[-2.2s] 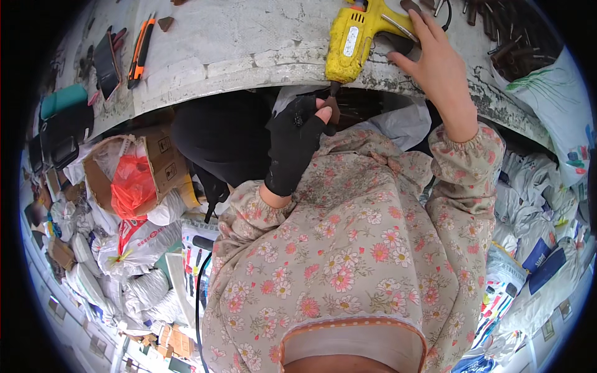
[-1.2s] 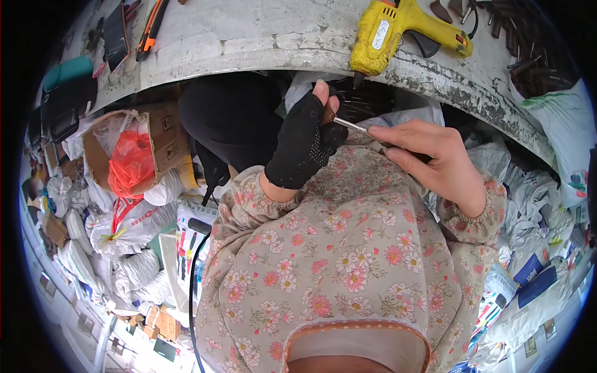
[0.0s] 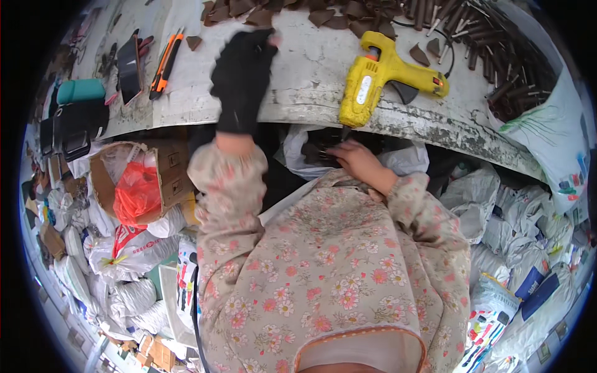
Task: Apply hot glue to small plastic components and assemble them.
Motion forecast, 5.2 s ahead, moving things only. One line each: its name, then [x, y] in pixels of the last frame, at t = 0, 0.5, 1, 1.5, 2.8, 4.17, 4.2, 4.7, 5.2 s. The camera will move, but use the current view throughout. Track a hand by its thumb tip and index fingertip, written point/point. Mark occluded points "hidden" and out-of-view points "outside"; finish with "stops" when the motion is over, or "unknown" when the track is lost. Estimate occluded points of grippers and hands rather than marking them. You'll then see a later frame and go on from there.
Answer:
brown flared plastic piece: hidden [253, 29] [322, 148] [346, 141] [324, 163] hidden hidden hidden hidden
brown rod with metal tip: hidden hidden [477, 58] hidden [371, 189] hidden hidden hidden hidden
brown flared plastic piece: hidden hidden hidden hidden hidden [245, 33] [255, 28] [257, 32] [265, 74]
brown rod with metal tip: hidden hidden hidden hidden hidden hidden hidden [464, 42] [482, 72]
left hand: [276, 52]/[272, 36] [253, 45]/[252, 32] [321, 155]/[317, 137] [345, 151]/[341, 143] [313, 135]/[324, 157] [241, 36]/[233, 30] [243, 37]/[235, 30] [266, 38]/[256, 39] [270, 81]/[267, 64]
right hand: [340, 162]/[333, 151] [467, 52]/[464, 40] [477, 53]/[479, 42] [406, 95]/[413, 59] [387, 200]/[372, 181] [351, 173]/[340, 161] [363, 164]/[352, 151] [467, 42]/[477, 38] [471, 73]/[471, 57]

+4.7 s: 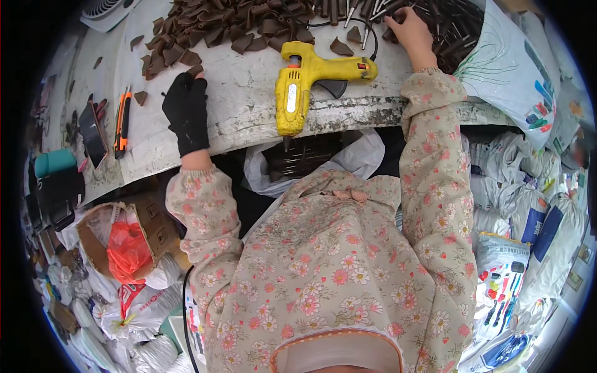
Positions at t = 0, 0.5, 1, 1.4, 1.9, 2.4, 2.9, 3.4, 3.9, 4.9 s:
brown flared plastic piece: [195, 71] [210, 108] [279, 164] [287, 159] [286, 160] [273, 173] [288, 183] [297, 188] hidden hidden
brown rod with metal tip: [392, 21] [411, 42] [333, 73] [335, 73] [339, 72] [320, 182] [328, 189] [327, 188] hidden hidden
left hand: [204, 75]/[196, 77] [215, 113]/[209, 98] [275, 171]/[275, 161] [282, 165]/[284, 156] [277, 164]/[281, 157] [259, 153]/[269, 167] [272, 162]/[283, 169] [291, 187]/[290, 180] [267, 138]/[250, 124] [248, 148]/[235, 138]
right hand: [395, 20]/[403, 13] [400, 48]/[397, 32] [334, 89]/[338, 55] [337, 95]/[340, 53] [339, 85]/[334, 54] [339, 191]/[318, 174] [337, 194]/[313, 184] [328, 195]/[315, 181] [302, 142]/[298, 134] [280, 169]/[273, 140]

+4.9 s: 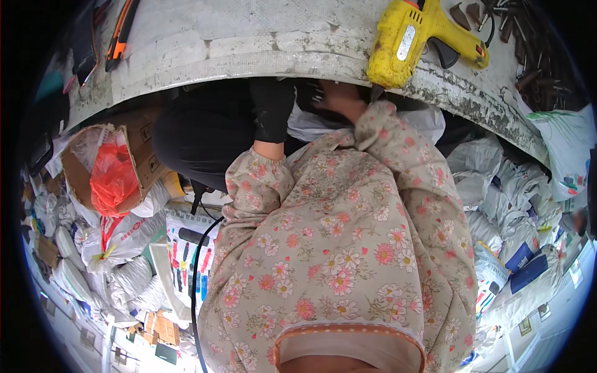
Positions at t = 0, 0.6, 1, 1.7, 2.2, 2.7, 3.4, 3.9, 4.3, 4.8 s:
yellow hot glue gun: [416, 34] [416, 34] [416, 34] [416, 34] [416, 34] [406, 27] [419, 32] stops
brown flared plastic piece: hidden hidden hidden outside [307, 67] [356, 112] [344, 119] [345, 133] [360, 137] hidden
brown rod with metal tip: hidden hidden hidden [518, 18] [545, 46] [450, 36] [432, 87] [409, 167] [408, 162] [358, 111]
left hand: [288, 72]/[274, 56] [295, 81]/[285, 62] [303, 102]/[289, 79] outside [293, 67]/[297, 59] [350, 117]/[348, 108] [325, 99]/[340, 109] [334, 100]/[340, 119] [362, 118]/[359, 126] [309, 13]/outside
right hand: [314, 105]/[316, 71] [314, 116]/[310, 82] [323, 119]/[321, 81] [514, 29]/[514, 16] [529, 37]/[534, 27] [434, 55]/[461, 20] [442, 106]/[441, 75] [425, 186]/[413, 163] [412, 171]/[399, 151] [360, 122]/[351, 109]

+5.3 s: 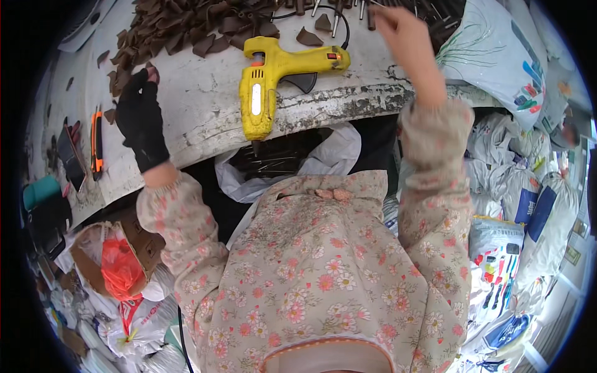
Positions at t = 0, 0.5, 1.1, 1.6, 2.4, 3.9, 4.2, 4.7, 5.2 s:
brown flared plastic piece: [145, 73] [269, 160] [268, 157] [252, 173] [271, 183] hidden hidden hidden hidden
brown rod with metal tip: hidden [380, 18] [317, 63] [297, 179] [304, 179] hidden hidden hidden hidden
brown flared plastic piece: hidden hidden hidden hidden hidden [263, 164] [268, 161] [268, 160] [254, 180]
brown rod with metal tip: hidden hidden hidden hidden hidden [380, 25] [321, 66] [324, 68] [291, 176]
left hand: [159, 74]/[150, 66] [263, 166]/[261, 157] [267, 162]/[266, 154] [232, 154]/[243, 164] [270, 182]/[266, 175] [257, 167]/[252, 157] [263, 166]/[263, 157] [261, 165]/[260, 158] [232, 157]/[245, 166]
right hand: [381, 29]/[379, 18] [366, 32]/[370, 13] [319, 76]/[312, 43] [318, 186]/[294, 167] [310, 186]/[294, 174] [377, 37]/[376, 20] [311, 82]/[314, 40] [323, 87]/[320, 48] [314, 187]/[288, 170]

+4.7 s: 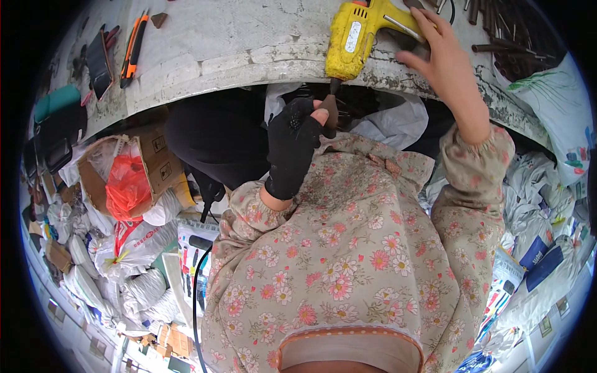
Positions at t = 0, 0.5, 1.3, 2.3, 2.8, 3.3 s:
brown flared plastic piece: [329, 109] [311, 125] [327, 131] hidden hidden hidden
brown rod with metal tip: [416, 36] [359, 134] [367, 142] hidden hidden hidden
bunch of brown rods: hidden hidden hidden [520, 13] [530, 72] [534, 35]
left hand: [322, 112]/[320, 104] [292, 94]/[305, 107] [319, 109]/[321, 115] [143, 55]/[156, 36] [174, 65]/[177, 62] [195, 48]/[197, 43]
right hand: [408, 54]/[418, 15] [380, 154]/[360, 126] [368, 151]/[352, 137] unknown

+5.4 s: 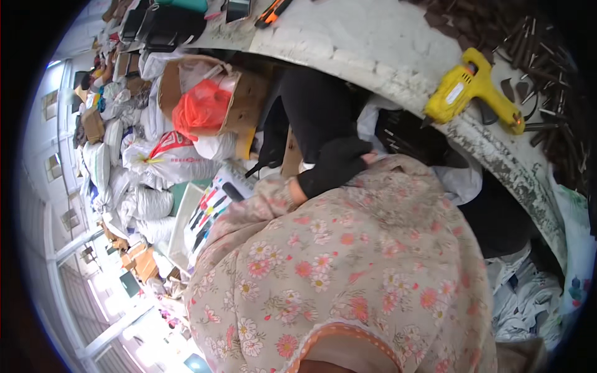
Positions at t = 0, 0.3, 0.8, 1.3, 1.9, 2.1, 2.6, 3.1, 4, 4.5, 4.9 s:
brown flared plastic piece: hidden hidden hidden [357, 40] [404, 145] [408, 139] [412, 139] [393, 138] [388, 160] hidden hidden
brown rod with metal tip: hidden hidden hidden hidden [494, 114] [499, 107] [501, 112] [433, 181] [411, 180] [413, 153] hidden
left hand: [367, 158]/[369, 151] [381, 163]/[383, 155] outside [349, 34]/[353, 33] [397, 144]/[400, 136] [403, 139]/[407, 136] [405, 136]/[408, 133] [396, 114]/[393, 139] [390, 166]/[390, 158] [436, 42]/[433, 28] [423, 29]/[423, 15]

